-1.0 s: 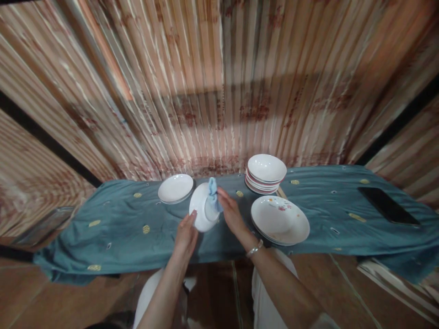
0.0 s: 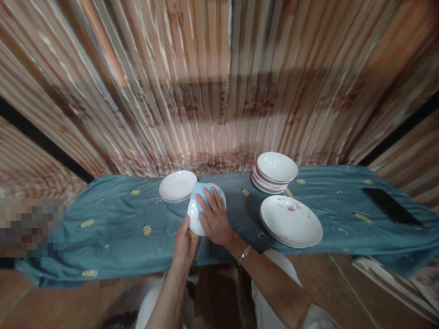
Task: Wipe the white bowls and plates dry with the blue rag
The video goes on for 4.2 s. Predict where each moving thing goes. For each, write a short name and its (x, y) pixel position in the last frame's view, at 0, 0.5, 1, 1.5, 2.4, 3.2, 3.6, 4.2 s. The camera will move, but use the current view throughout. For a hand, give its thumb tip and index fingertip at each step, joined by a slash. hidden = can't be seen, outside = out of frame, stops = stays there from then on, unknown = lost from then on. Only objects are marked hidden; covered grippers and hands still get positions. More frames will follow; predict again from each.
blue rag: (204, 196) (211, 192) (215, 200) (214, 210) (212, 206) (199, 216) (200, 203) (219, 198)
left hand: (190, 214)/(195, 207) (190, 211)/(194, 206) (183, 212)/(190, 204) (181, 214)/(187, 206) (185, 213)/(189, 205) (187, 212)/(196, 208) stops
right hand: (201, 215)/(196, 198) (206, 207)/(206, 189) (214, 211)/(220, 193) (206, 227)/(214, 206) (202, 220)/(208, 199) (194, 245)/(192, 222) (196, 221)/(190, 205) (221, 194)/(221, 186)

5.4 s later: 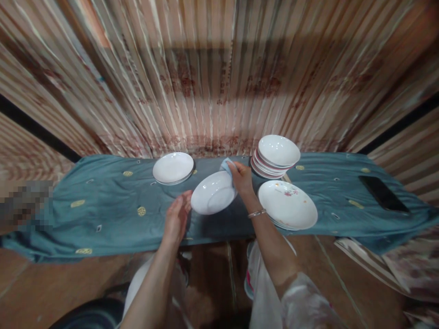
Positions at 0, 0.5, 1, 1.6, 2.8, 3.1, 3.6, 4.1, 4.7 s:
white plate: (214, 193) (198, 197) (189, 198) (182, 193) (196, 197) (196, 197) (208, 193) stops
blue rag: (227, 166) (200, 173) (206, 189) (189, 215) (202, 192) (199, 204) (192, 199) (213, 181) (217, 184)
left hand: (185, 194)/(191, 193) (183, 196)/(186, 197) (171, 201)/(175, 194) (161, 200)/(166, 191) (177, 199)/(182, 193) (176, 201)/(181, 193) (188, 197)/(189, 200) (190, 195)/(194, 196) (187, 195)/(190, 196)
right hand: (227, 163)/(226, 173) (205, 179)/(201, 167) (202, 203)/(209, 186) (188, 234)/(191, 210) (197, 203)/(200, 184) (198, 214)/(199, 195) (191, 214)/(184, 197) (217, 179)/(216, 167) (225, 178)/(222, 171)

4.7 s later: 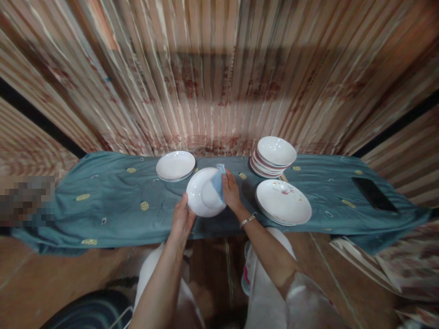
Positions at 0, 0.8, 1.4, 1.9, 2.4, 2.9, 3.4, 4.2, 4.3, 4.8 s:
white plate: (206, 192) (199, 188) (193, 185) (192, 184) (195, 185) (205, 187) (209, 189) (204, 190) (204, 190) (198, 187)
blue rag: (217, 181) (215, 183) (209, 188) (205, 193) (200, 196) (193, 195) (201, 185) (214, 184) (214, 184) (212, 187)
left hand: (189, 191)/(191, 192) (178, 193)/(182, 184) (173, 192)/(176, 185) (170, 191)/(173, 183) (173, 191)/(178, 183) (188, 190)/(189, 193) (192, 189)/(194, 190) (187, 188)/(190, 191) (186, 188)/(190, 191) (179, 192)/(183, 184)
right hand: (225, 176)/(222, 169) (220, 183)/(222, 170) (211, 193)/(216, 176) (204, 204)/(207, 185) (201, 209)/(193, 196) (194, 209)/(187, 194) (198, 196)/(196, 178) (217, 183)/(221, 170) (217, 184)/(221, 171) (214, 192)/(218, 175)

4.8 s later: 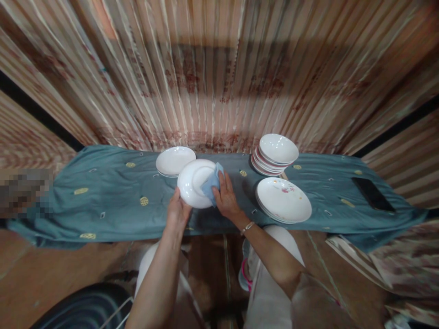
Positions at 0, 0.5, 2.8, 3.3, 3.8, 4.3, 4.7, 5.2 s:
white plate: (198, 183) (194, 182) (206, 182) (211, 182) (211, 184) (210, 185) (211, 190) (212, 190)
blue rag: (212, 184) (205, 191) hidden (218, 197) (222, 200) (226, 204) (232, 181) (216, 193)
left hand: (179, 187)/(183, 180) (173, 187)/(177, 179) (196, 187)/(197, 198) (212, 194)/(215, 196) (197, 192)/(189, 182) (198, 197)/(195, 195) (199, 201)/(192, 195) (202, 201)/(192, 190)
right hand: (214, 189)/(219, 171) (204, 201)/(208, 180) unknown

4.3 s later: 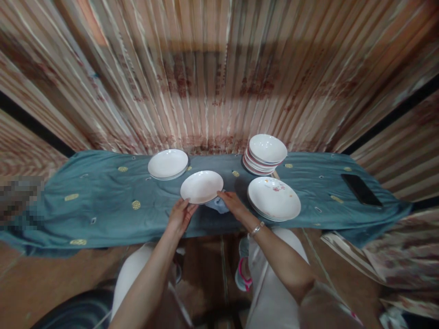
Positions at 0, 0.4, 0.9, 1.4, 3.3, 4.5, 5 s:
white plate: (202, 186) (203, 191) (204, 192) (203, 193) (233, 182) (273, 196) (272, 195)
blue rag: (217, 206) (223, 182) (208, 195) (203, 173) (279, 200) (307, 239) (306, 236)
left hand: (190, 199)/(186, 198) (191, 203)/(184, 198) (193, 203)/(184, 193) (195, 205)/(185, 192) (216, 201)/(206, 184) unknown
right hand: (216, 192)/(222, 202) (219, 188)/(222, 185) (213, 199)/(208, 197) (204, 181)/(201, 172) (276, 188)/(273, 192) (294, 207)/(300, 220) (292, 205)/(300, 221)

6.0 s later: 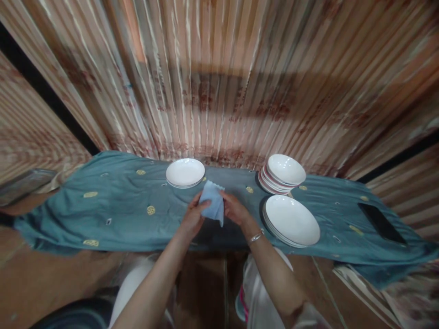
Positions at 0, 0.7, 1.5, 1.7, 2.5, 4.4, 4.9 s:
blue rag: (213, 202) (217, 206) (225, 200) (239, 195) (213, 197) (232, 200) (222, 218)
white plate: (185, 172) (186, 171) (197, 182) (210, 193) (213, 207) (221, 203) (222, 203)
left hand: (212, 201)/(209, 190) (191, 189)/(193, 182) (197, 194)/(202, 192) (208, 208)/(213, 207) (197, 212)/(190, 203) (209, 201)/(203, 192) (206, 198)/(202, 191)
right hand: (219, 192)/(215, 197) (216, 198)/(216, 198) (229, 191)/(227, 192) (242, 185)/(239, 189) (213, 206)/(209, 199) (234, 206)/(227, 205) (225, 220)/(220, 221)

